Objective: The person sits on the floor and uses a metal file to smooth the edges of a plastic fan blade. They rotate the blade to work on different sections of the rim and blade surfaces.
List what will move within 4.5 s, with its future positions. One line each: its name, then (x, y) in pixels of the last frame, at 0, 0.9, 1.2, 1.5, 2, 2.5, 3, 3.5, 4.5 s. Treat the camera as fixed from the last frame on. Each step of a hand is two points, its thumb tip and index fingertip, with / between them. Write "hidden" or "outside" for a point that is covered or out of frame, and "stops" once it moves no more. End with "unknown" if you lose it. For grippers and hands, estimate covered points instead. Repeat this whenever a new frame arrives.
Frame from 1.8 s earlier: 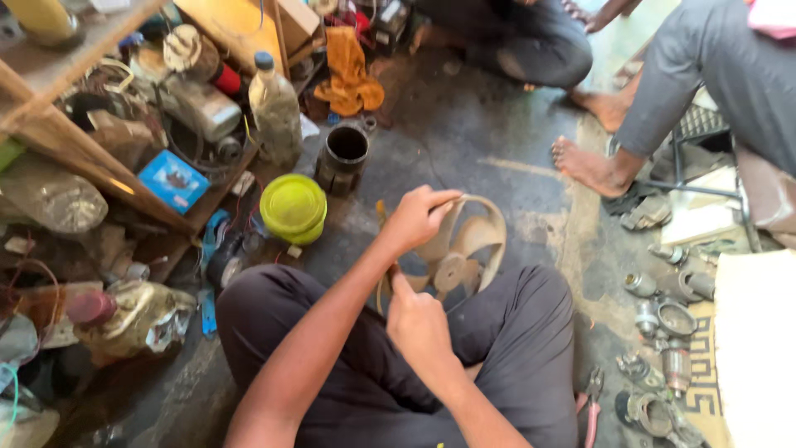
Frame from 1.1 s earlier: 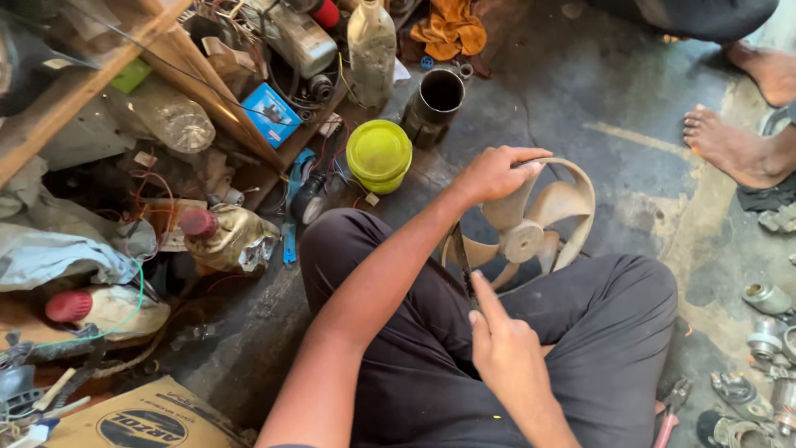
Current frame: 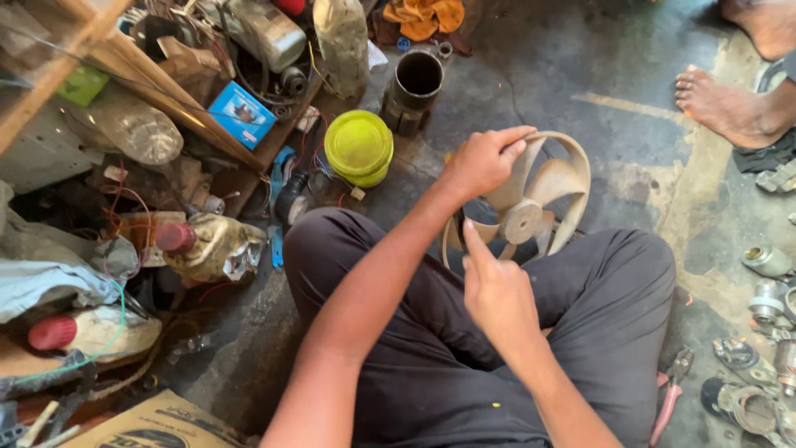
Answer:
flat metal file: (458, 209) (469, 230) (456, 235) (466, 220) (447, 245) (458, 219) (446, 213) (456, 215) (460, 225)
left hand: (519, 140)/(527, 126) (529, 146)/(539, 133) (513, 133)/(519, 123) (532, 147)/(543, 133) (518, 143)/(529, 128) (519, 144)/(529, 129) (503, 139)/(514, 124) (507, 147)/(517, 132) (512, 150)/(522, 132)
right hand: (465, 265)/(468, 226) (480, 282)/(485, 246) (467, 305)/(469, 262) (469, 269)/(472, 230) (441, 312)/(450, 265) (459, 272)/(468, 231) (453, 268)/(454, 226) (458, 248)/(456, 210) (464, 264)/(463, 230)

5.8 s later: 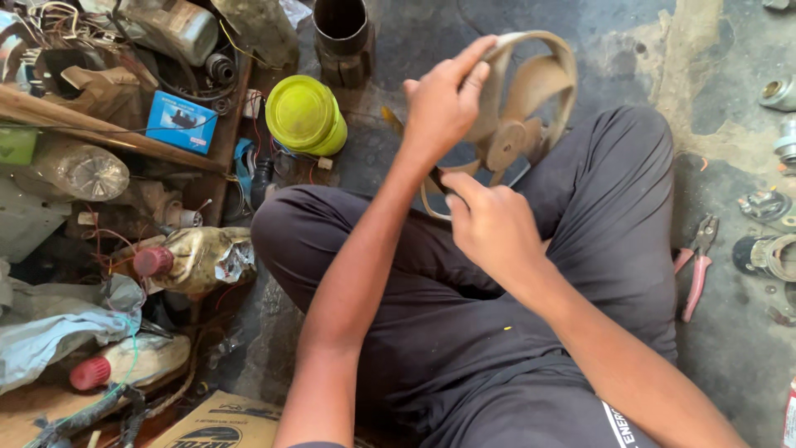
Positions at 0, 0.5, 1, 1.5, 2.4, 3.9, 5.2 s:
beige plastic ringed fan blade: (504, 143) (513, 145) (507, 136) (501, 133) (499, 134) (523, 137) (504, 136)
flat metal file: (429, 172) (405, 126) (438, 173) (440, 185) (444, 192) (461, 173) (443, 187)
left hand: (479, 66)/(485, 36) (494, 83)/(501, 54) (485, 65)/(492, 34) (474, 54)/(480, 26) (475, 53)/(480, 22) (508, 59)/(512, 37) (474, 56)/(478, 29)
right hand: (452, 195)/(444, 176) (454, 197)/(452, 193) (460, 211)/(456, 185) (471, 236)/(465, 206) (471, 238)/(465, 210) (477, 205)/(475, 188) (474, 234)/(465, 204)

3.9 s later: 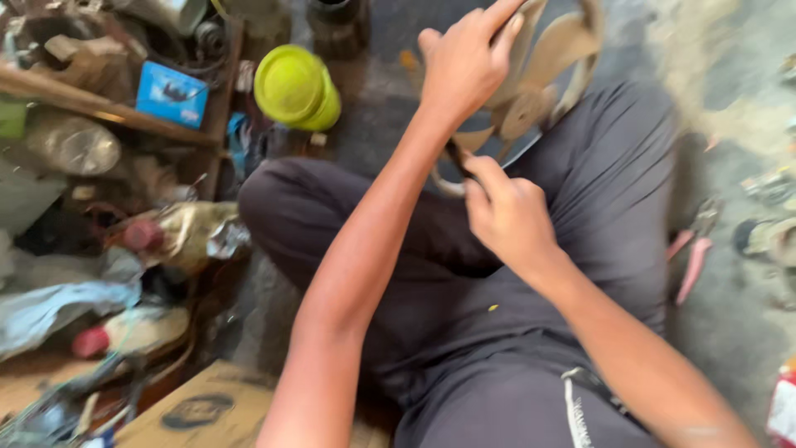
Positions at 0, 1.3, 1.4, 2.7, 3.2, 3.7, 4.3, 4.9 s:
beige plastic ringed fan blade: (521, 112) (501, 111) (510, 110) (508, 107) (514, 107) (520, 107) (468, 40) outside
flat metal file: (453, 149) (434, 164) (434, 142) (440, 165) (448, 163) (441, 158) (530, 130) (672, 86)
left hand: (506, 27)/(512, 4) (471, 25)/outside (485, 29)/outside (481, 44)/(475, 46) unknown
right hand: (469, 183)/(467, 165) (465, 212)/(456, 182) (449, 178)/(444, 155) (459, 208)/(454, 182) (460, 199)/(457, 173) (457, 194)/(455, 170) (635, 245)/(625, 223) (703, 63)/(658, 84)

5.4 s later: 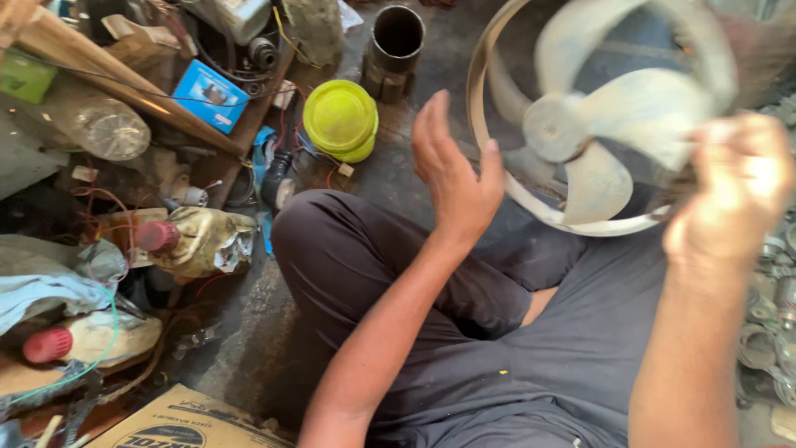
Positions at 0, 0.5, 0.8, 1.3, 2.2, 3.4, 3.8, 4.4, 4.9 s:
beige plastic ringed fan blade: (566, 124) (498, 178) (479, 178) (500, 176) (430, 180) (422, 183) (423, 197) (412, 178) (413, 174)
flat metal file: (690, 180) (542, 96) (652, 152) (588, 209) (526, 198) (519, 201) (522, 213) (515, 173) (520, 208)
left hand: (493, 148)/(441, 102) (490, 129)/(475, 117) (478, 114)/(455, 102) (487, 130)/(527, 98) (546, 169)/(515, 137) (523, 166)/(489, 138) (529, 194)/(508, 167) (511, 149)/(487, 129) (505, 157)/(485, 130)
right hand: (708, 140)/(705, 153) (573, 171)/(566, 173) (662, 233)/(663, 221) (615, 281)/(616, 248) (551, 249)/(544, 219) (536, 271)/(529, 229) (530, 263)/(523, 226) (536, 229)/(530, 196) (538, 286)/(533, 245)

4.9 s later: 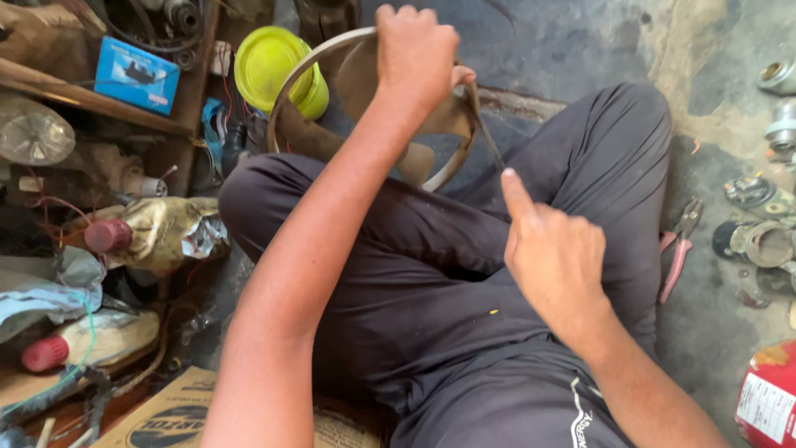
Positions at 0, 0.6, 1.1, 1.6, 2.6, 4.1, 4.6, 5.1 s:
flat metal file: (488, 134) (475, 108) (477, 112) (479, 123) (478, 107) (473, 96) (467, 113) (473, 107)
left hand: (471, 80)/(444, 52) (472, 83)/(445, 54) (470, 83)/(445, 60) (471, 79)/(444, 53) (472, 87)/(446, 61) (459, 65)/(429, 45) (455, 68)/(409, 50) (466, 70)/(427, 52)
right hand: (518, 217)/(508, 173) (498, 172)/(484, 129) (500, 170)/(489, 134) (509, 184)/(497, 150) (498, 167)/(487, 125) (506, 152)/(492, 116) (498, 183)/(483, 139) (497, 169)/(484, 128)

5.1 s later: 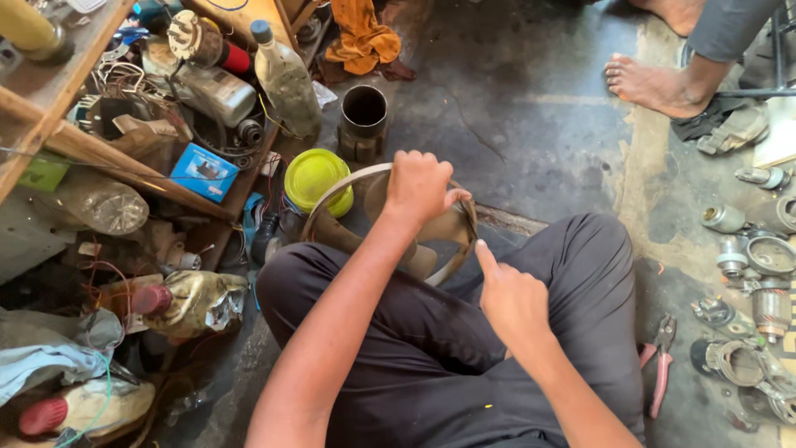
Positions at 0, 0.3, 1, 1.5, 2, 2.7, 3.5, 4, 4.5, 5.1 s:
flat metal file: (473, 224) (472, 246) (472, 225) (473, 230) (478, 244) (482, 236) (486, 254) (484, 245) (481, 237) (483, 250)
left hand: (468, 195)/(437, 179) (468, 197)/(438, 180) (467, 200)/(436, 181) (467, 201)/(434, 181) (456, 193)/(420, 174) (476, 212)/(449, 191) (479, 217)/(449, 194) (479, 216)/(449, 193) (481, 219)/(453, 195) (473, 213)/(442, 190)
right hand: (493, 276)/(482, 242) (491, 310)/(479, 279) (489, 278)/(479, 243) (494, 285)/(484, 253) (506, 317)/(495, 284) (503, 286)/(493, 257) (509, 310)/(500, 281) (506, 301)/(497, 268) (502, 287)/(493, 254) (511, 309)/(499, 278)

